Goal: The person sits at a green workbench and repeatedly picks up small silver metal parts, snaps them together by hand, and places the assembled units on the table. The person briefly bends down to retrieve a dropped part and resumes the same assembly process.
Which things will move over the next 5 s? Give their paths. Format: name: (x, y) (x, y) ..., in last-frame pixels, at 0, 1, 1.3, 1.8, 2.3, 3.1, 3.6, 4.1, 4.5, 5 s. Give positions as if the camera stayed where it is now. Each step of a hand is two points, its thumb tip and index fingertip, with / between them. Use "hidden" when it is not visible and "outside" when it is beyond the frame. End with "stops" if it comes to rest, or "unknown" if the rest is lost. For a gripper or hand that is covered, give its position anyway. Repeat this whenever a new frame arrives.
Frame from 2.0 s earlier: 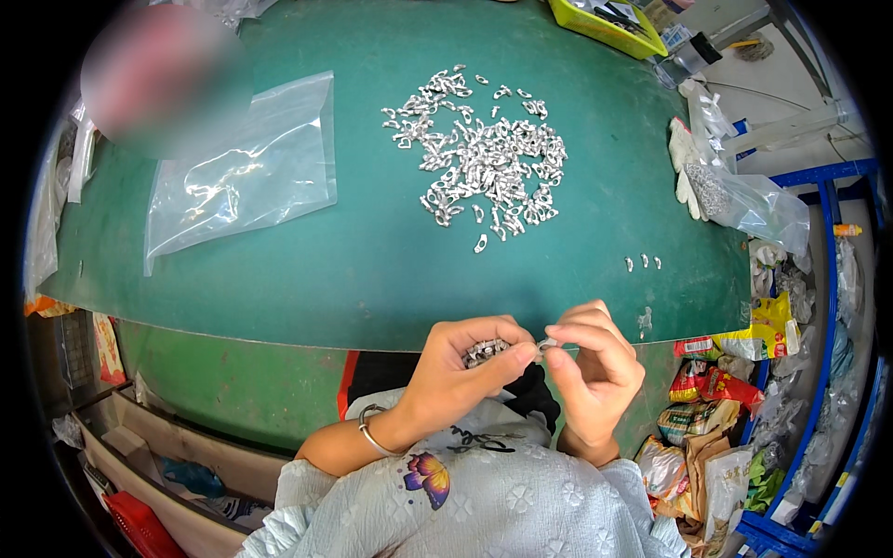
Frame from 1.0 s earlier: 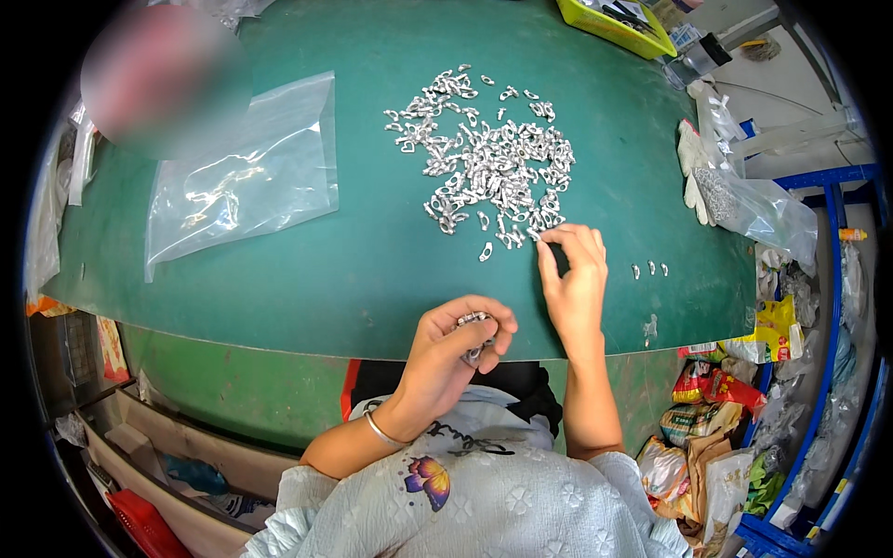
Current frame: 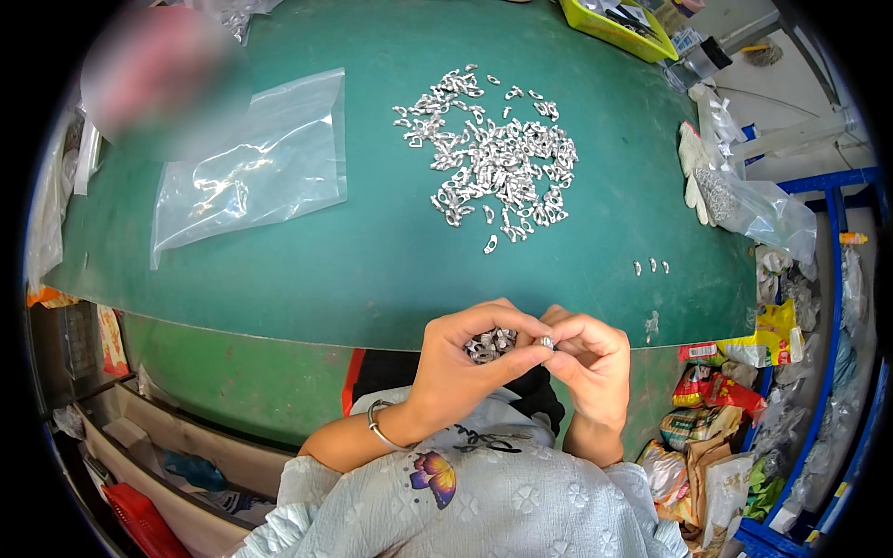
handful of small silver metal parts: (490, 345) (512, 368) (466, 327) (462, 328) (478, 329) (485, 354) (502, 345) (504, 347) (505, 343) (476, 323)
small silver metal part: (546, 342) (578, 374) (613, 272) (630, 272) stops
small silver metal part: (511, 234) (511, 234) (511, 234) (516, 231) (531, 315) (552, 354) (548, 357) (550, 365) (552, 359) (593, 310)
left hand: (539, 353)/(540, 337) (565, 375)/(573, 357) (513, 328)/(515, 307) (501, 322)/(505, 308) (524, 331)/(528, 305) (538, 361)/(545, 346) (532, 356)/(552, 349) (534, 357)/(555, 352) (537, 349)/(554, 341) (511, 318)/(522, 310)
right hand: (541, 358)/(540, 344) (572, 377)/(565, 360) (616, 284)/(619, 281) (529, 244)/(535, 232) (533, 325)/(544, 309) (544, 360)/(562, 340) (529, 366)/(553, 341) (532, 375)/(554, 359) (544, 359)/(562, 344) (614, 260)/(620, 258)

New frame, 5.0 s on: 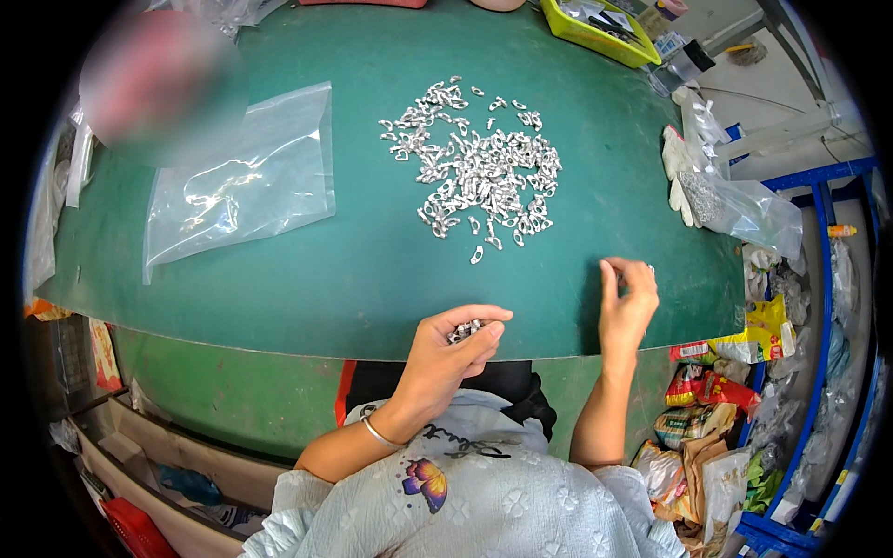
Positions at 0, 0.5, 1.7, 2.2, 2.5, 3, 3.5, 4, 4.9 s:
handful of small silver metal parts: (465, 332) (456, 322) (475, 366) (478, 368) (481, 369) (479, 372) (481, 359) (480, 357) (464, 336)
small silver metal part: (581, 312) (606, 277) stops
small silver metal part: (518, 237) (520, 290) (532, 367) (535, 371) (536, 374) (537, 370) (538, 354) (539, 353) (505, 326)
left hand: (499, 326)/(510, 318) (493, 317)/(498, 301) (518, 371)/(531, 350) (520, 374)/(534, 354) (523, 377)/(536, 358) (524, 377)/(535, 355) (514, 353)/(531, 359) (511, 350)/(530, 363) (493, 324)/(504, 330)
right hand: (600, 266)/(606, 263) (527, 296)/(535, 288) (522, 372)/(548, 355) (527, 376)/(551, 370) (524, 376)/(551, 365) (529, 370)/(552, 363) (532, 360)/(547, 339) (535, 356)/(546, 341) (540, 258)/(548, 232)

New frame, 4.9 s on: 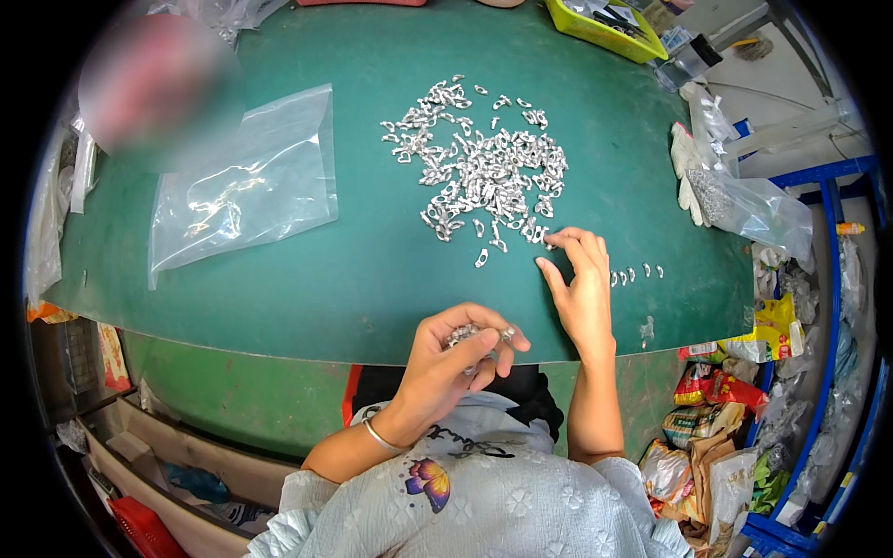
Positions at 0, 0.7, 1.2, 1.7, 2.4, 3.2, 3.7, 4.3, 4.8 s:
handful of small silver metal parts: (467, 342) (476, 340) (466, 339) (472, 346) (471, 363) (487, 360) (481, 349) (450, 330) (468, 357)
small silver metal part: hidden hidden (552, 228) (561, 219) (530, 349) (538, 369) (530, 358) hidden hidden
small silver metal part: hidden (530, 233) (518, 252) (518, 252) (518, 252) (518, 252) (518, 252) (521, 275) (529, 347)
left hand: (497, 330)/(508, 336) (494, 310)/(512, 314) (493, 314)/(511, 313) (494, 314)/(512, 320) (521, 360)/(527, 336) (525, 363)/(543, 355) (508, 344)/(526, 345) (481, 314)/(494, 310) (515, 355)/(518, 339)
right hand: (546, 259)/(555, 233) (537, 242)/(544, 227) (567, 246)/(571, 236) (564, 232)/(567, 226) (531, 352)/(542, 338) (517, 379)/(533, 356) (520, 366)/(528, 342) (527, 280)/(531, 274) (542, 339)/(532, 329)

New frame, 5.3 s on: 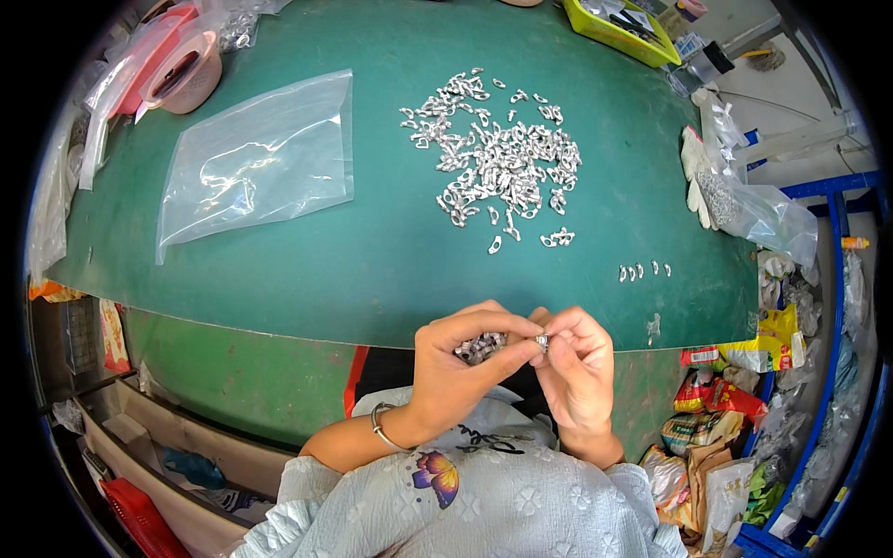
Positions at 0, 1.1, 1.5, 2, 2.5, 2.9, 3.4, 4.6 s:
handful of small silver metal parts: (479, 347) (488, 343) (490, 334) (477, 314) (499, 349) (496, 349) (476, 329) (499, 343)
small silver metal part: hidden hidden (567, 237) (568, 279) (560, 337) (559, 342) (667, 272) (668, 268)
small silver metal part: hidden hidden hidden (559, 236) (559, 236) (559, 236) (559, 236) (559, 330)
left hand: (531, 350)/(533, 330) (526, 338)/(537, 334) (492, 312)/(512, 319) (512, 304)/(522, 296) (551, 351)/(557, 325) (544, 348)/(549, 326) (515, 323)/(519, 313) (547, 343)/(552, 320)
right hand: (557, 343)/(545, 335) (532, 344)/(548, 329) (580, 274)/(584, 260) (564, 288)/(574, 277) (554, 345)/(561, 326) (560, 340)/(567, 325) (674, 281)/(678, 278) (551, 343)/(561, 323)

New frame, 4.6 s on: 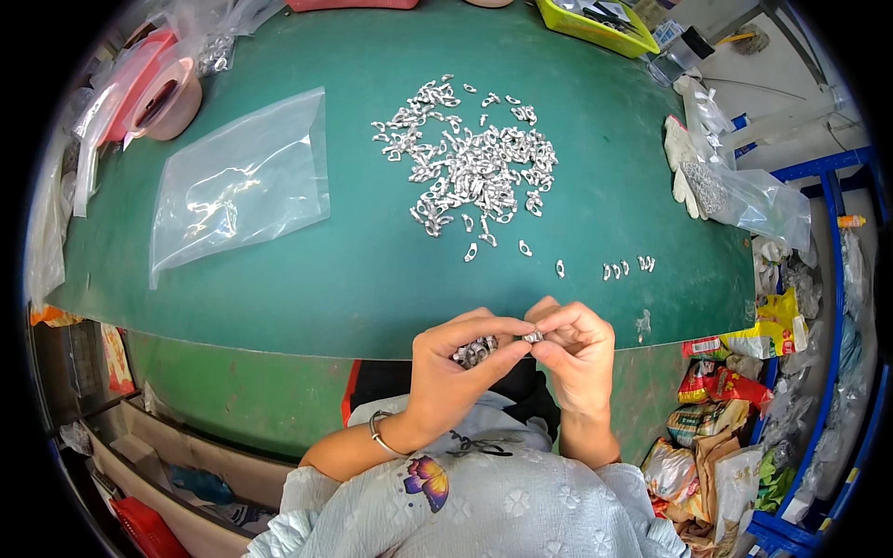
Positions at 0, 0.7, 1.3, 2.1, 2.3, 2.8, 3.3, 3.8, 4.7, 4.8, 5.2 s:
handful of small silver metal parts: (474, 352) (469, 364) (479, 358) (475, 363) (476, 362) (473, 356) (457, 335) (454, 330) (474, 359) (474, 359) (477, 351)
small silver metal part: (533, 336) (532, 352) (536, 356) (541, 361) (539, 360) (533, 351) (657, 265) stops
small silver metal part: (560, 268) (560, 268) (560, 268) (560, 268) (560, 268) (560, 268) (560, 268) (560, 268) (531, 351) stops
left hand: (523, 349)/(527, 326) (516, 359)/(522, 343) (518, 354)/(528, 347) (519, 367)/(527, 354) (520, 367)/(527, 351) (515, 356)/(523, 342) (494, 331)/(500, 314) (489, 319)/(493, 309) (520, 358)/(529, 340) (520, 358)/(529, 340) (516, 347)/(524, 347)
right hand: (528, 348)/(536, 328) (528, 370)/(536, 344) (518, 364)/(538, 344) (527, 366)/(545, 351) (527, 364)/(542, 351) (529, 359)/(540, 344) (652, 275)/(654, 272) (584, 283)/(595, 263) (524, 368)/(531, 337) (523, 370)/(533, 336) (518, 364)/(537, 343)

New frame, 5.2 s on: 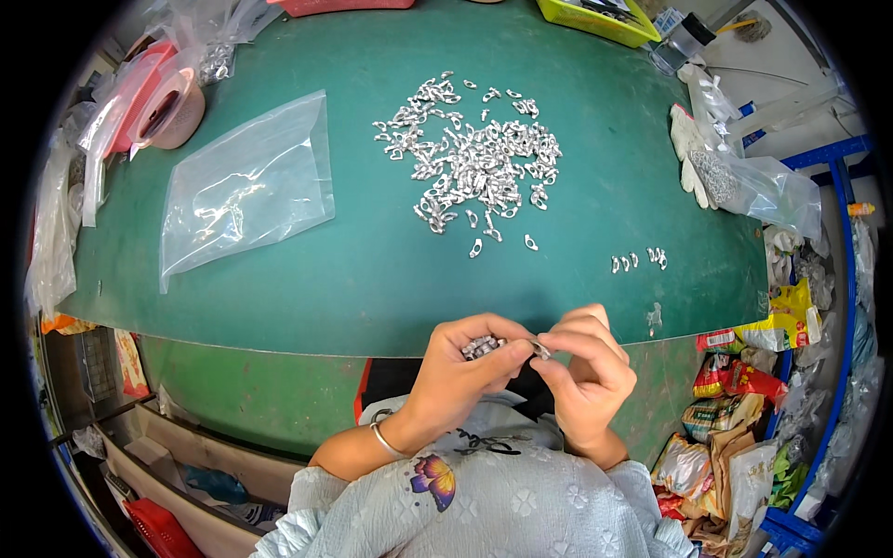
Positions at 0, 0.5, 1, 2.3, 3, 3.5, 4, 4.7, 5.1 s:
handful of small silver metal parts: (481, 347) (485, 353) (464, 331) (470, 358) (484, 351) (487, 352) (461, 327) hidden hidden
small silver metal part: (540, 349) (541, 351) (673, 260) (669, 267) (669, 267) (669, 267) (669, 267) hidden hidden
small silver metal part: (530, 243) (530, 243) (530, 243) (530, 342) (538, 357) (540, 362) (676, 267) hidden hidden
left hand: (520, 342)/(529, 342) (521, 347)/(535, 350) (501, 317)/(515, 315) (520, 354)/(526, 331) (525, 360)/(533, 352) (526, 360)/(536, 345) (494, 318)/(505, 310) (492, 379)/(499, 351) (542, 557)/(575, 531)
right hand: (523, 360)/(541, 338) (525, 357)/(547, 341) (679, 260)/(685, 260) (524, 354)/(537, 332) (519, 371)/(541, 341) (527, 371)/(544, 354) (680, 269)/(683, 260) (379, 123)/(371, 119) (361, 82)/(356, 76)

